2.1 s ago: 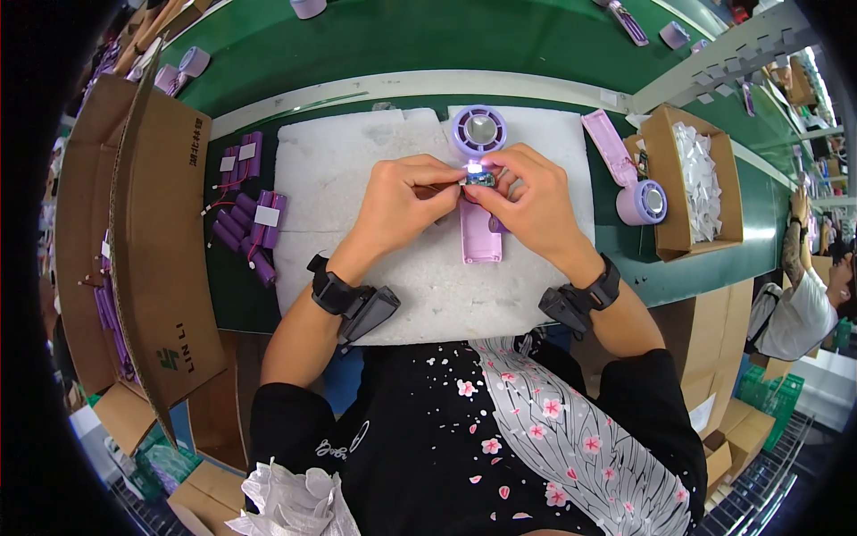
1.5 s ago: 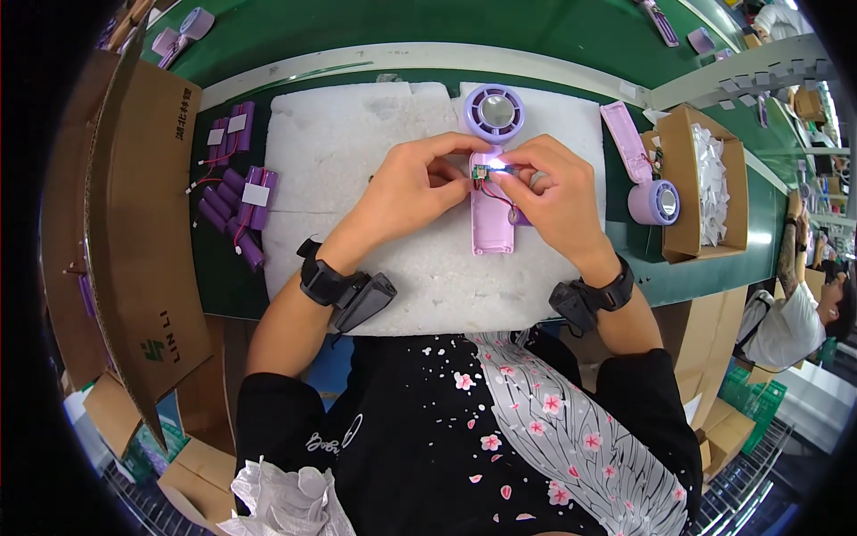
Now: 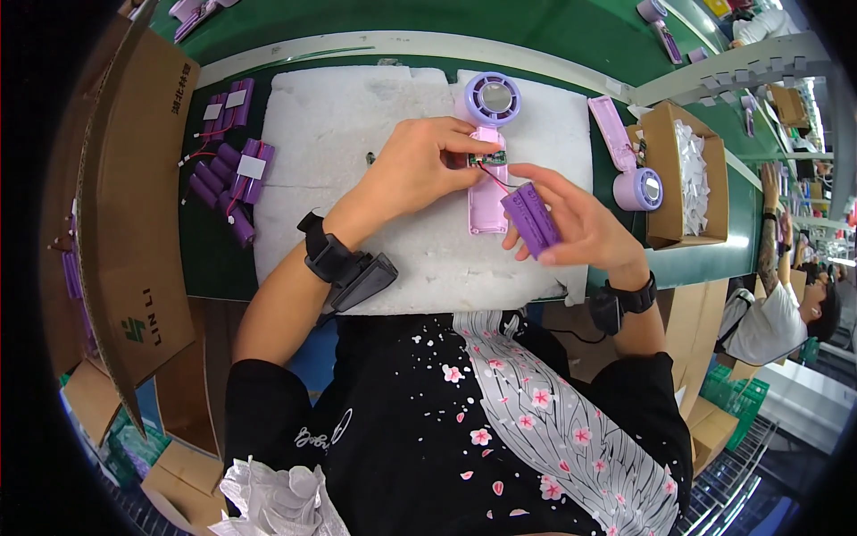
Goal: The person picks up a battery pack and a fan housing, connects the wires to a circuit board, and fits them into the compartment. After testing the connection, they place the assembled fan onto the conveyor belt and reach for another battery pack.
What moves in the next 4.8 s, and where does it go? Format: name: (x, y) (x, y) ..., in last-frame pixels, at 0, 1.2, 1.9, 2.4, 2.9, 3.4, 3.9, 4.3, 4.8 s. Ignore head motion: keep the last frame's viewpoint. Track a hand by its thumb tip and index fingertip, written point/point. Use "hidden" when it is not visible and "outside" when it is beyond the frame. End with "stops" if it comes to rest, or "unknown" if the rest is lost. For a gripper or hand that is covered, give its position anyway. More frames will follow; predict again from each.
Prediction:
purple fan housing: (489, 155) (490, 159) (486, 156) (496, 135) (493, 141) (588, 16) outside stops
purple fan housing: hidden hidden hidden hidden outside outside outside outside (480, 140)
purple battery pack: (532, 220) (492, 206) (487, 196) (485, 187) (487, 194) (539, 39) (599, 28) stops
small green circuit board: (487, 158) (494, 161) (485, 160) (489, 143) (485, 152) (600, 12) hidden hidden hidden
small green circuit board: hidden hidden hidden hidden outside outside outside (480, 28) (439, 136)
left hand: (471, 172)/(495, 146) (477, 167)/(498, 153) (471, 166)/(490, 147) (479, 176)/(495, 130) (478, 187)/(499, 138) (510, 133)/(516, 77) (430, 128)/(438, 103) (413, 180)/(421, 161) (377, 118)/(375, 87)
right hand: (536, 256)/(506, 180) (493, 245)/(494, 188) (490, 230)/(503, 200) (490, 183)/(506, 148) (496, 209)/(499, 171) (562, 72)/(588, 33) outside outside (444, 79)/(499, 79)

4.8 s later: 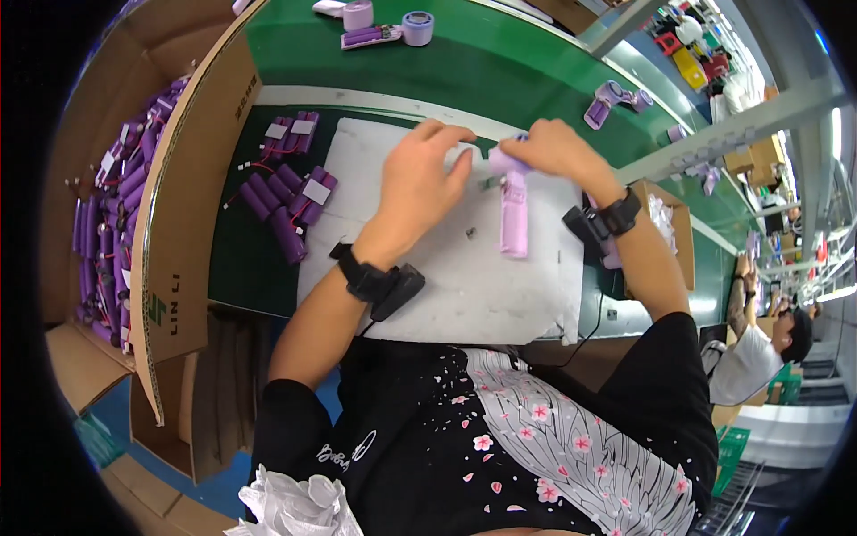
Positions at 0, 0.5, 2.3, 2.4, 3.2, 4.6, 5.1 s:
purple fan housing: (512, 194) (532, 190) stops
purple battery pack: (313, 196) (313, 196) (502, 224) (502, 224) (541, 202) (523, 208) (519, 212)
small green circuit board: (490, 184) (527, 192) (533, 193) (532, 194) (532, 187) (536, 192) (538, 174)
left hand: (467, 158)/(469, 138) (348, 209)/(337, 193) (519, 204)/(530, 190) (518, 204)/(531, 191) (528, 201)/(530, 190) (532, 191)/(533, 189) (528, 195)/(534, 168)
right hand: (500, 143)/(534, 149) (583, 171)/(592, 173) (542, 210)/(549, 196) (541, 210)/(549, 196) (565, 185)/(573, 170) (546, 197)/(546, 183) (545, 201)/(544, 190)

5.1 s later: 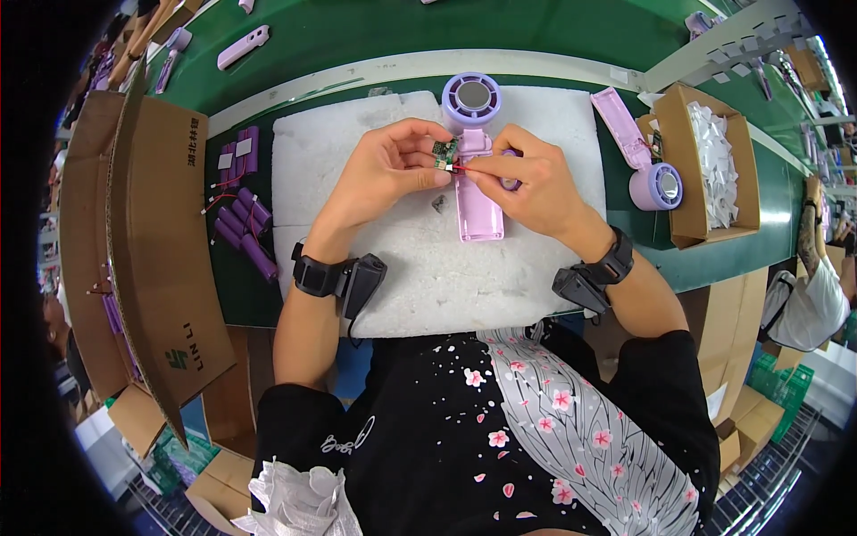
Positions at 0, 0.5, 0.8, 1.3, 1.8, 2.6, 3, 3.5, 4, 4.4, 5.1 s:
purple fan housing: (477, 155) (477, 155) (477, 155) (477, 155) (477, 155) (466, 174) (461, 174) stops
purple battery pack: (512, 169) (512, 170) (511, 171) (503, 170) (498, 177) (500, 168) (496, 175) (494, 183) (487, 187) (494, 180) (508, 195)
small green circuit board: (446, 154) (448, 155) (452, 157) (465, 153) (468, 163) (465, 160) (459, 171) (458, 172) (450, 177) (459, 173) (454, 179)
left hand: (445, 181)/(450, 143) (448, 180)/(450, 145) (448, 181)/(459, 148) (452, 176)/(465, 145) (441, 178)/(452, 158) (449, 180)/(455, 145) (444, 190)/(455, 154) (449, 187)/(455, 157) (443, 196)/(449, 161) (442, 187)/(458, 159) (440, 192)/(462, 170)
right hand: (475, 179)/(470, 167) (477, 178)/(471, 165) (477, 181)/(474, 170) (475, 169)/(475, 135) (468, 177)/(468, 144) (466, 166)/(470, 145) (466, 173)/(472, 158) (465, 177)/(468, 161) (459, 181)/(459, 164) (461, 173)/(469, 159) (506, 199)/(502, 173)

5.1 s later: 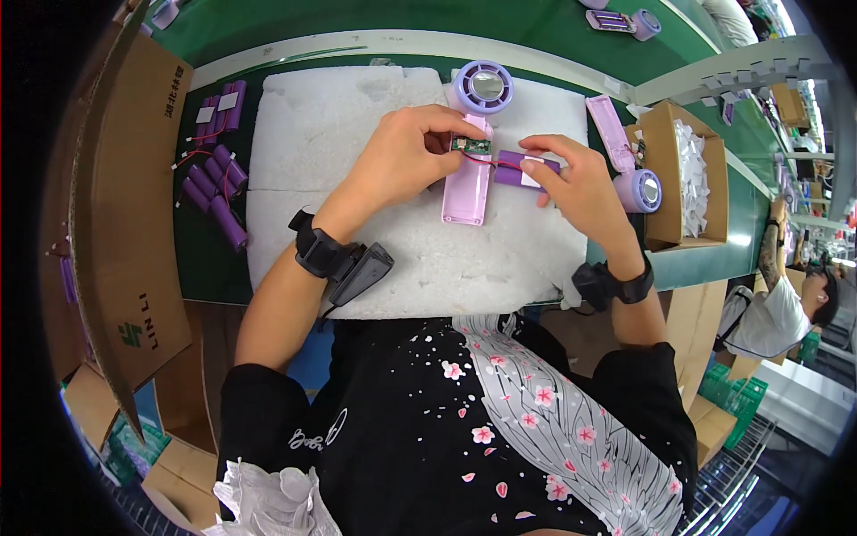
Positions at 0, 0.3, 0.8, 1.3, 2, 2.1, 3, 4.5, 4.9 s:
purple fan housing: (473, 142) (473, 140) (471, 141) (480, 132) (461, 129) (466, 131) (477, 138) (475, 135) (467, 134)
purple battery pack: (526, 170) (519, 163) (528, 166) (559, 148) (553, 139) (546, 144) (507, 204) (472, 176) (467, 174)
small green circuit board: (470, 145) (469, 142) (471, 145) (506, 126) (492, 121) (493, 124) (466, 151) (465, 145) (473, 133)
left hand: (452, 157)/(479, 136) (450, 154)/(476, 132) (449, 156)/(479, 134) (486, 137)/(511, 116) (476, 136)/(494, 111) (476, 136)/(495, 110) (455, 159)/(475, 137) (455, 175)/(477, 135) (452, 173)/(475, 125)
right hand: (523, 174)/(520, 147) (528, 177)/(532, 166) (535, 177)/(543, 171) (568, 160)/(573, 152) (594, 154)/(597, 119) (544, 156)/(541, 117) (501, 256)/(486, 160) (466, 220)/(482, 178) (478, 196)/(482, 129)

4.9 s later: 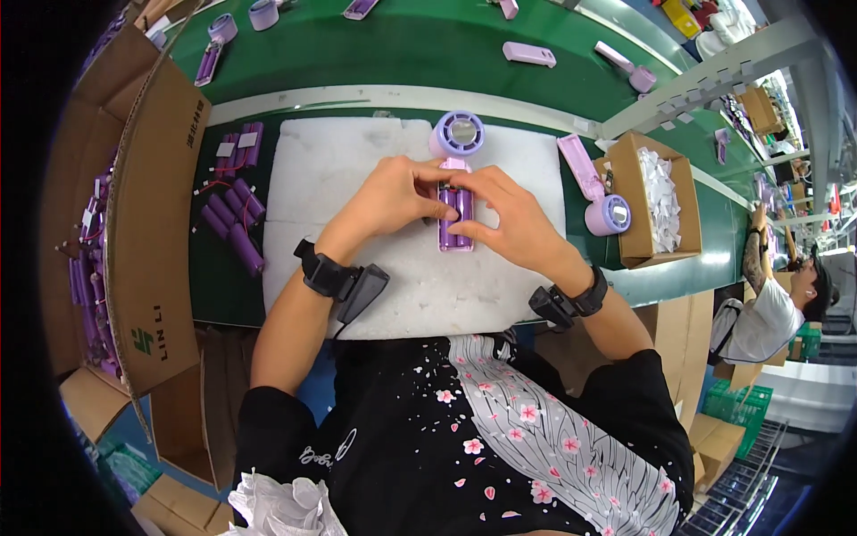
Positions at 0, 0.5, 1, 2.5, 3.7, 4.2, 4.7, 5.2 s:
purple fan housing: (457, 180) (463, 186) outside outside hidden hidden hidden hidden
purple fan housing: (506, 7) (506, 7) outside (466, 185) stops
purple battery pack: (457, 217) (462, 228) (459, 9) (459, 9) hidden hidden hidden hidden
purple battery pack: (248, 145) (248, 145) (248, 145) (227, 157) (458, 212) (464, 214) (463, 215) (496, 196)
small green circuit board: (453, 185) (437, 196) hidden hidden hidden hidden hidden hidden
small green circuit board: hidden hidden hidden (403, 215) (440, 189) (432, 197) (437, 191) (444, 177)
left hand: (438, 217)/(455, 178) (430, 219)/(445, 175) (384, 165)/(385, 132) (208, 169)/(206, 169) (440, 208)/(441, 188) (434, 216)/(440, 195) (421, 204)/(441, 196) (432, 200)/(445, 191)
right hand: (457, 235)/(458, 182) (442, 253)/(440, 200) (473, 29)/(480, 12) (456, 196)/(460, 188) (467, 201)/(468, 190) (451, 211)/(457, 195) (459, 209)/(460, 194) (476, 192)/(486, 176)

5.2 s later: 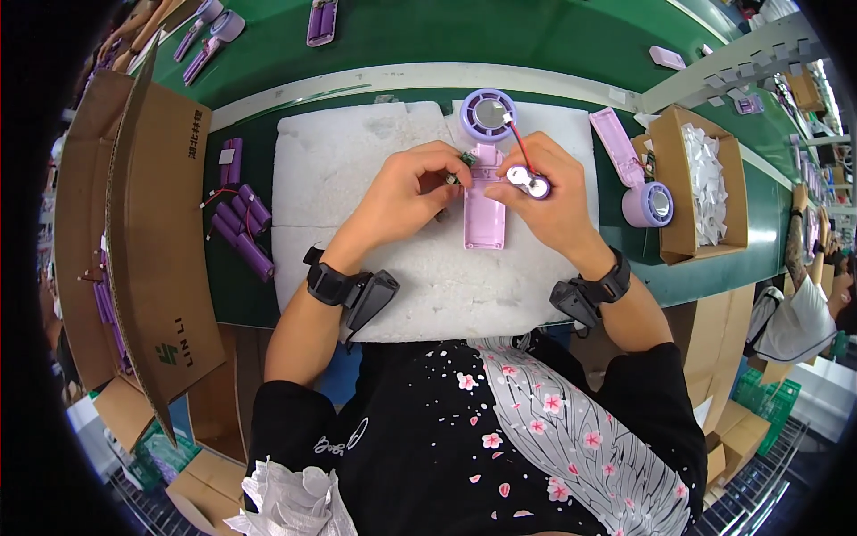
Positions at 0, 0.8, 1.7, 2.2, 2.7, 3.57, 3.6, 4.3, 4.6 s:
small green circuit board: (462, 166) (460, 175) (459, 166) (477, 172) (487, 172) stops
left hand: (451, 191)/(463, 181) (466, 187)/(475, 171) (462, 191)/(458, 161) (455, 188)/(475, 159) (458, 184)/(471, 166) (459, 179)/(473, 164) (459, 180)/(473, 164) (467, 183)/(479, 156) (471, 190)/(483, 152)
right hand: (494, 181)/(504, 164) (499, 185)/(496, 177) (497, 187)/(497, 178) (484, 188)/(488, 160) (482, 185)/(489, 156) (483, 184)/(488, 154) (483, 184)/(488, 154) (490, 177)/(494, 155) (495, 175)/(498, 157)

